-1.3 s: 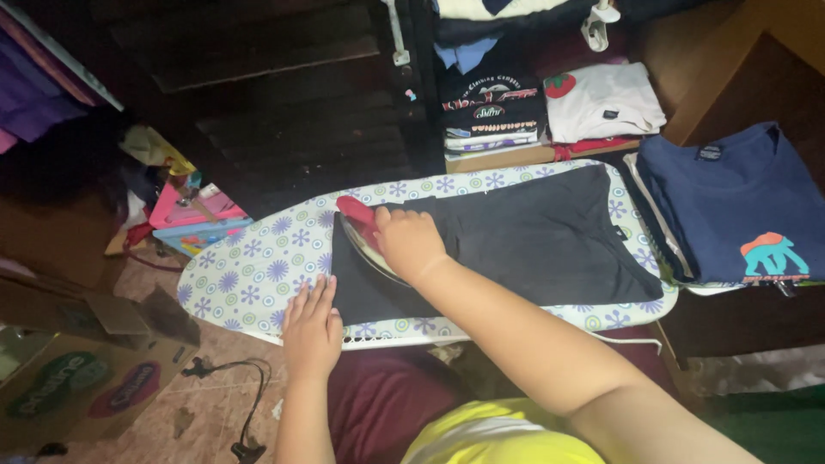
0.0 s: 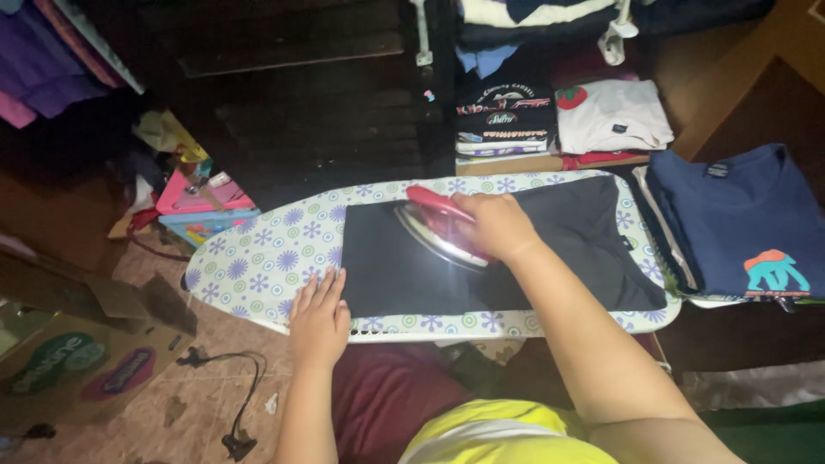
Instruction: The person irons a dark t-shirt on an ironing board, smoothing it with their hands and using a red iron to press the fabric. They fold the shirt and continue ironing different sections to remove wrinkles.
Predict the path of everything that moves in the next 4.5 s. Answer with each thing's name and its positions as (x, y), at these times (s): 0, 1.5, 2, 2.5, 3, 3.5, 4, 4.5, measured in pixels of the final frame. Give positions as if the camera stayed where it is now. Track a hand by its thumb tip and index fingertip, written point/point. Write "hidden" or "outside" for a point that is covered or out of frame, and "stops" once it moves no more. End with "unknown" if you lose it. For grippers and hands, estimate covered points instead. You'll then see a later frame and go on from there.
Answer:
red clothes iron: (445, 227) (437, 234) (437, 231) (438, 228) (444, 223) (450, 218) (423, 266) (443, 247)
right hand: (459, 221)/(456, 199) (451, 229)/(442, 206) (451, 225)/(447, 207) (450, 227)/(447, 203) (454, 224)/(456, 201) (461, 222)/(471, 202) (435, 265)/(434, 241) (452, 246)/(457, 219)

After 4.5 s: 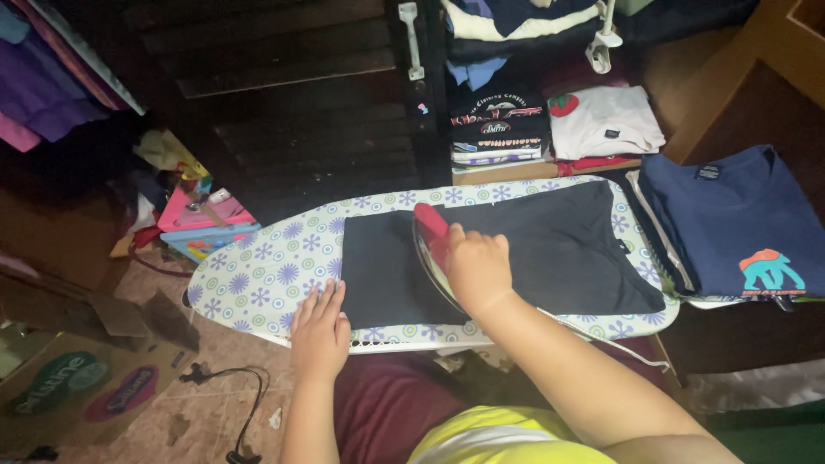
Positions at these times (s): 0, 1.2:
red clothes iron: (441, 256) (449, 234)
right hand: (451, 255)/(455, 229) (457, 232)/(461, 211)

